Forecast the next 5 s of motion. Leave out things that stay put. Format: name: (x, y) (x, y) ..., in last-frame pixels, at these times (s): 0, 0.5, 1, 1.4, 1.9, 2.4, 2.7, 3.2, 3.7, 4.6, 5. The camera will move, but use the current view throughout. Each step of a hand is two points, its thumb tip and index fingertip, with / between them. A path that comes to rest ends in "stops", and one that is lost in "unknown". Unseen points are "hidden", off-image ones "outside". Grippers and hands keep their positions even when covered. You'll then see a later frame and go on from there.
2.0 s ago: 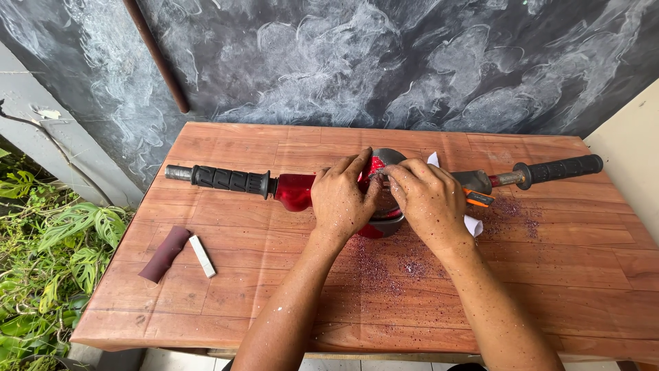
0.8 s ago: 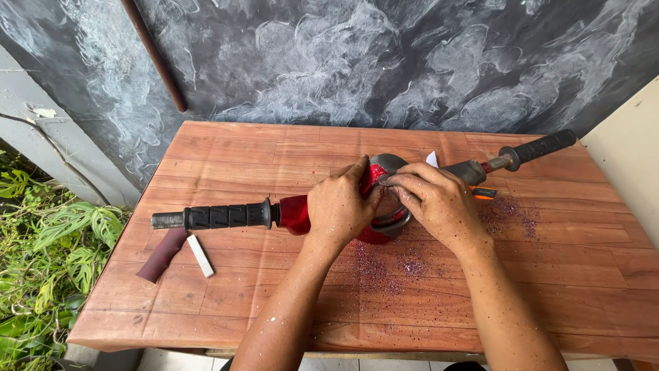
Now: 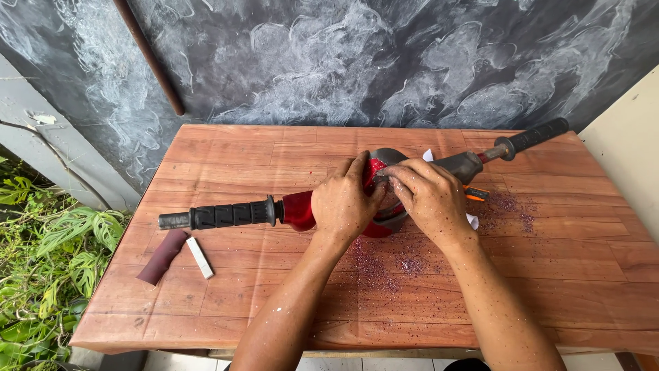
left hand: (382, 190)/(364, 156) (386, 179)/(368, 147) (388, 177)/(370, 149) (385, 171)/(369, 150) stops
right hand: (394, 177)/(387, 171) (401, 172)/(394, 165) stops

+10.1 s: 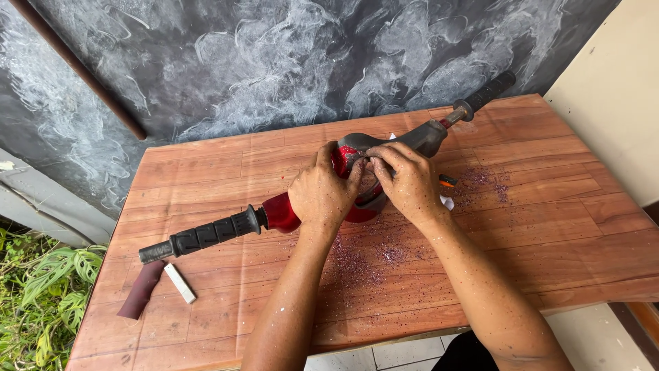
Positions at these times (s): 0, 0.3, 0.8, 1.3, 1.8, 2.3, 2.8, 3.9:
orange and black utility knife: (444, 180) (446, 174) (447, 172) (449, 168) (444, 175) (446, 168) (450, 165) (446, 161)

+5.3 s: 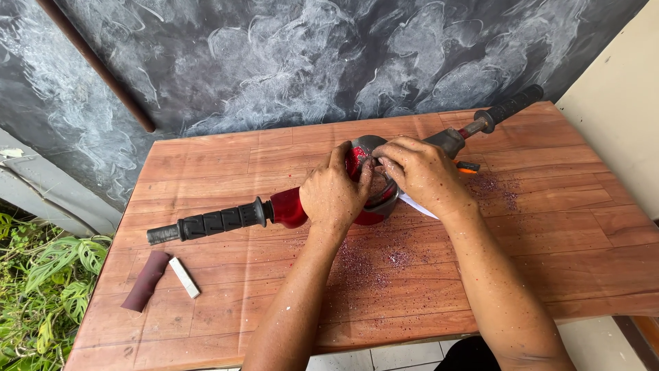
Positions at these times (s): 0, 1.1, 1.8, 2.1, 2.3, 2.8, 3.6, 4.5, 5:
orange and black utility knife: (462, 167) (463, 168) (461, 171) (454, 183) (459, 175) (455, 181) (461, 172) (462, 166) (457, 166)

